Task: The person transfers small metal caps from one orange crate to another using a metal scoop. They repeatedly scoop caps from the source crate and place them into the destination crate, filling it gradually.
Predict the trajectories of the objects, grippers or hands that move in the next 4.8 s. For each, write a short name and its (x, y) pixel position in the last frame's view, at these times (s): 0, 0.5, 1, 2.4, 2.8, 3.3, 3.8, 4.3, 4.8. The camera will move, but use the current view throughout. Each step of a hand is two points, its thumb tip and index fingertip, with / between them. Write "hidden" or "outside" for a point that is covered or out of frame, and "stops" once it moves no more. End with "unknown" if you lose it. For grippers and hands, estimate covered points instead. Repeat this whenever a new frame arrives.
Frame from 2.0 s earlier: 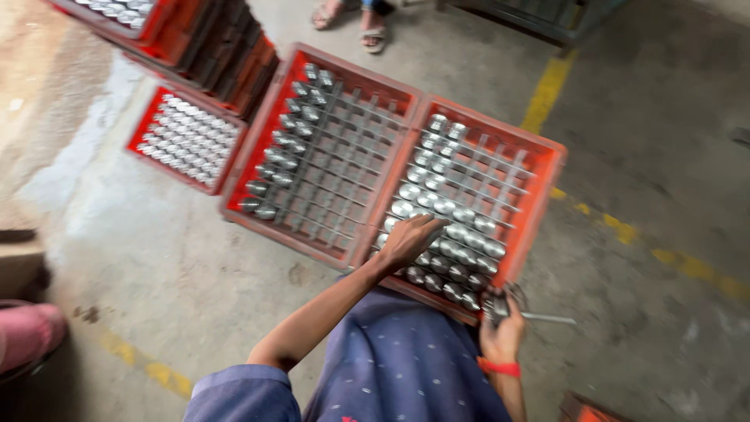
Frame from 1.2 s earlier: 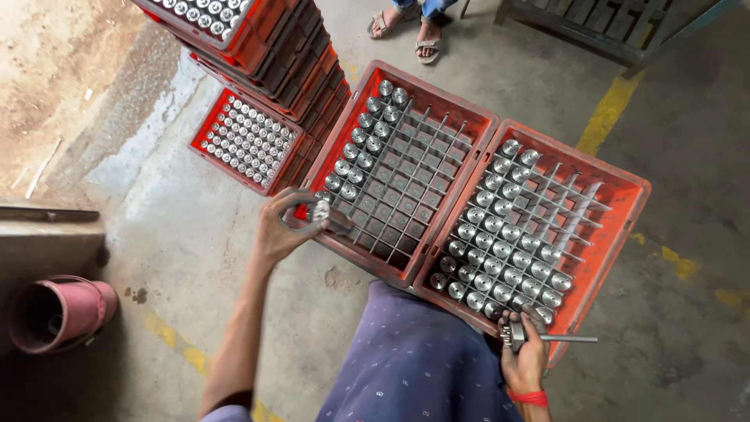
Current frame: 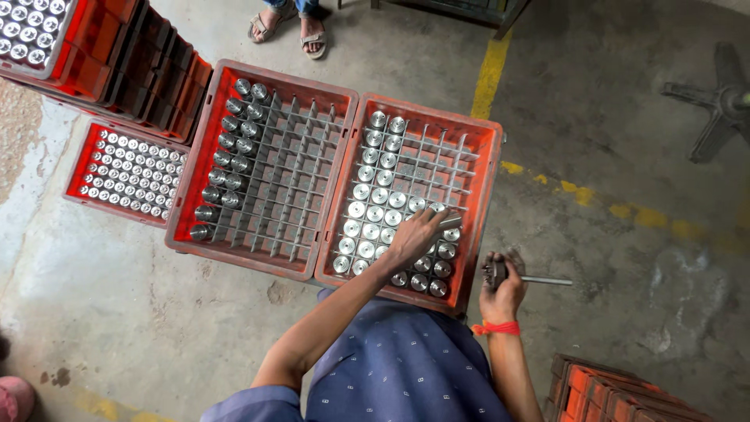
metal gauge tool with rod handle: (499, 275) (480, 292) (452, 289) (491, 285) (472, 296) (432, 280) (418, 287) (443, 276) (434, 283)
shiny cylindrical metal cap: (205, 213) (205, 213) (203, 214) (403, 189) (402, 181) stops
shiny cylindrical metal cap: (200, 232) (200, 232) (200, 232) (200, 232) (200, 232) (213, 233) (223, 222) (391, 258) (415, 288)
left hand: (437, 234)/(445, 211) (301, 227)/(305, 209) (220, 218)/(201, 202) (403, 202)/(404, 177) (362, 208)/(370, 194) (231, 243)/(209, 233) (269, 229)/(261, 219) (410, 279)/(408, 260) (424, 307)/(414, 285)
right hand: (505, 258)/(510, 250) (484, 274)/(485, 266) (455, 270)/(455, 262) (497, 269)/(500, 260) (481, 277)/(480, 270) (440, 260)/(427, 265) (420, 266)/(412, 264) (453, 254)/(441, 251) (441, 259)/(428, 254)

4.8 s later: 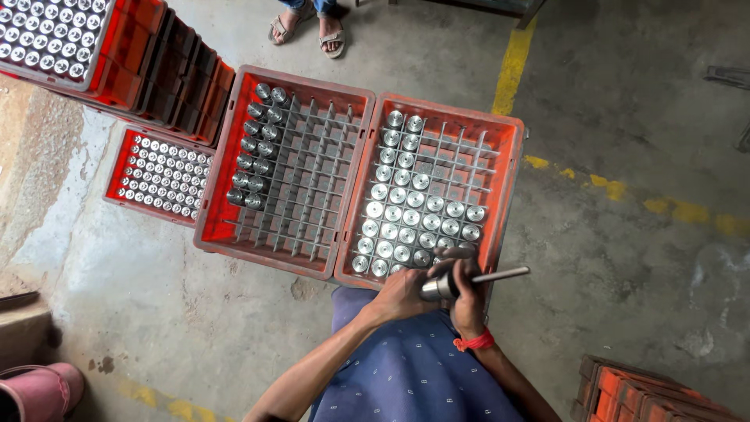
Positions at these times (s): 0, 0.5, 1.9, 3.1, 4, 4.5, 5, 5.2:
metal gauge tool with rod handle: (455, 284) (508, 273) (444, 271) (523, 271) (478, 273) (448, 270) (457, 281) (471, 278)
shiny cylindrical metal cap: (435, 288) (436, 191) (441, 184) stops
shiny cylindrical metal cap: (253, 202) (253, 202) (362, 233) (449, 208) (460, 189) stops
shiny cylindrical metal cap: (236, 197) (236, 197) (236, 197) (236, 197) (235, 206) (324, 220) (436, 287) (443, 286)
left hand: (444, 307)/(435, 285) (434, 207)/(437, 181) (376, 241)/(374, 231) (451, 224)/(444, 199) (262, 201)/(243, 185) (351, 227)/(351, 221) (451, 304)/(445, 280) (454, 304)/(454, 274)
right hand: (462, 259)/(448, 253) (526, 256)/(517, 248) (455, 251)/(446, 246) (540, 254)/(531, 247) (493, 254)/(482, 251) (459, 249)/(452, 246) (464, 256)/(454, 254) (488, 256)/(476, 252)

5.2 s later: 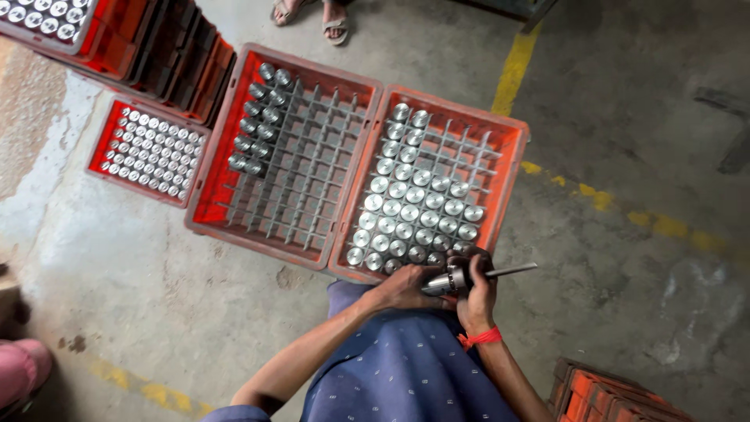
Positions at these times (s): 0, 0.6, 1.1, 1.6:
metal gauge tool with rod handle: (463, 278) (490, 288) (469, 283) (441, 280)
shiny cylindrical metal cap: (436, 285) (478, 194) stops
shiny cylindrical metal cap: (254, 168) (254, 168) (254, 168) (270, 185)
left hand: (444, 303)/(446, 274) (459, 201)/(465, 186) (274, 176)/(257, 159) (303, 193)/(291, 186)
right hand: (481, 257)/(470, 253) (507, 273)/(498, 266) (486, 266)/(477, 260) (454, 260)/(445, 257)

